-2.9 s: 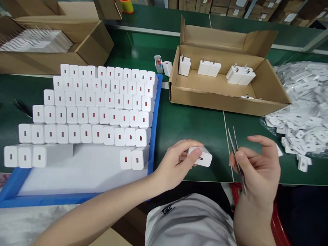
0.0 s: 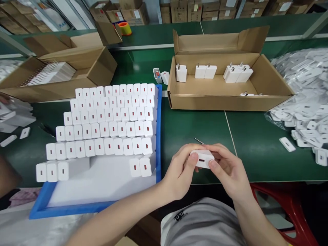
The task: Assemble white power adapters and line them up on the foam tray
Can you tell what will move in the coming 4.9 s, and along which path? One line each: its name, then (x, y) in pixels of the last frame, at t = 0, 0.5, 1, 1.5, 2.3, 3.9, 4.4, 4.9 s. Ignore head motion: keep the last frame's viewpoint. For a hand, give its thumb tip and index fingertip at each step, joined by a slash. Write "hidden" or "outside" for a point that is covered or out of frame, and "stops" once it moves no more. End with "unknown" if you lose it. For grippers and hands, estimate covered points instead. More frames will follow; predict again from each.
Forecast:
white power adapter: (202, 159) (207, 160) (208, 159) (208, 160) (208, 162) (196, 211) (122, 171) (110, 176)
left hand: (197, 153)/(207, 152) (203, 157)/(211, 154) (204, 152)/(214, 156) (204, 155)/(213, 154) (202, 167)/(216, 158) (198, 240)/(194, 201) (120, 173)/(124, 171) (113, 179)/(114, 171)
right hand: (208, 162)/(204, 149) (214, 159)/(208, 154) (212, 158)/(207, 157) (212, 160)/(207, 150) (212, 170)/(210, 151) (217, 210)/(209, 185) unknown

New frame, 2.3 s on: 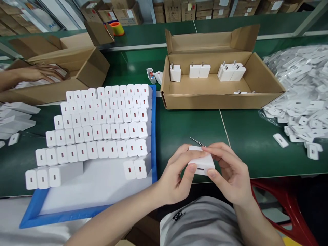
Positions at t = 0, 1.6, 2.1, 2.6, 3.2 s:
white power adapter: (201, 162) (192, 208) (119, 173) (109, 177) (109, 177)
left hand: (196, 167)/(209, 157) (190, 240)/(188, 201) (113, 176)/(118, 174) (107, 183)/(107, 174) (194, 162)/(199, 157)
right hand: (206, 170)/(203, 151) (211, 209)/(203, 184) unknown

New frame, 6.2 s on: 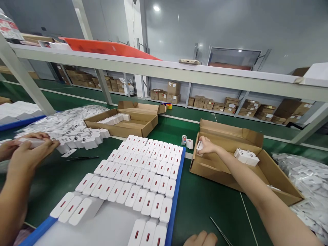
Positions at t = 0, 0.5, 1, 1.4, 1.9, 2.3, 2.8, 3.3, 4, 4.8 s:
bunch of white adapter bodies: (200, 146) (236, 189) (246, 214) (245, 207) stops
white power adapter: hidden hidden (251, 233) (251, 236) outside outside outside outside outside outside
left hand: outside/(208, 230) outside outside outside outside/(230, 224) outside/(231, 228) outside (231, 244)/(235, 237) (227, 237)/outside (229, 239)/outside
right hand: (197, 145)/(198, 141) (242, 215)/(234, 176) (253, 240)/(249, 212) outside/(252, 229) outside/(232, 238) outside outside outside/(275, 235) outside outside

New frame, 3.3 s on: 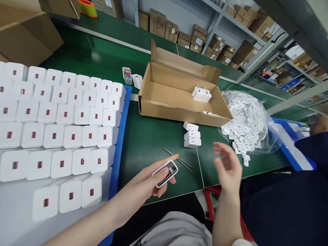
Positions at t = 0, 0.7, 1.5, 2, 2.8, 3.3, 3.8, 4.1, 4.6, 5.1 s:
white power adapter: (165, 174) (170, 186) (167, 196) (169, 193) (174, 188) (172, 183) (171, 183) (170, 184) (173, 184) (172, 181)
white adapter cover plate: (226, 157) (222, 159) (168, 195) (167, 193) (172, 190) (170, 186) (168, 186) (166, 189) (171, 189) (170, 185)
left hand: (172, 169)/(179, 159) (168, 166)/(185, 169) (169, 169)/(191, 180) (169, 168)/(187, 182) (177, 182)/(185, 182) (174, 178)/(174, 168) (167, 181)/(178, 169) (166, 186)/(177, 170) (173, 200)/(179, 172) (171, 192)/(177, 171)
right hand: (207, 168)/(208, 148) (225, 158)/(225, 154) (180, 203)/(168, 208) (180, 206)/(166, 206) (185, 194)/(181, 174) (179, 183)/(174, 173) (194, 171)/(183, 158) (180, 165)/(175, 158) (177, 194)/(173, 170) (182, 190)/(177, 165)

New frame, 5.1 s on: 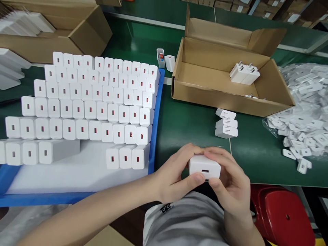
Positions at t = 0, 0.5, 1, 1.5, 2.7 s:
metal tweezers: hidden hidden hidden (267, 168) (264, 182)
white power adapter: (205, 167) (208, 160) (206, 166) (206, 166) (202, 163)
white adapter cover plate: (205, 171) (209, 164) (208, 171) (208, 173) (204, 167)
left hand: (206, 178)/(210, 158) (213, 180)/(213, 151) (212, 181)/(211, 156) (212, 182)/(212, 156) (206, 173)/(206, 155)
right hand: (215, 178)/(210, 152) (218, 154)/(213, 154) unknown

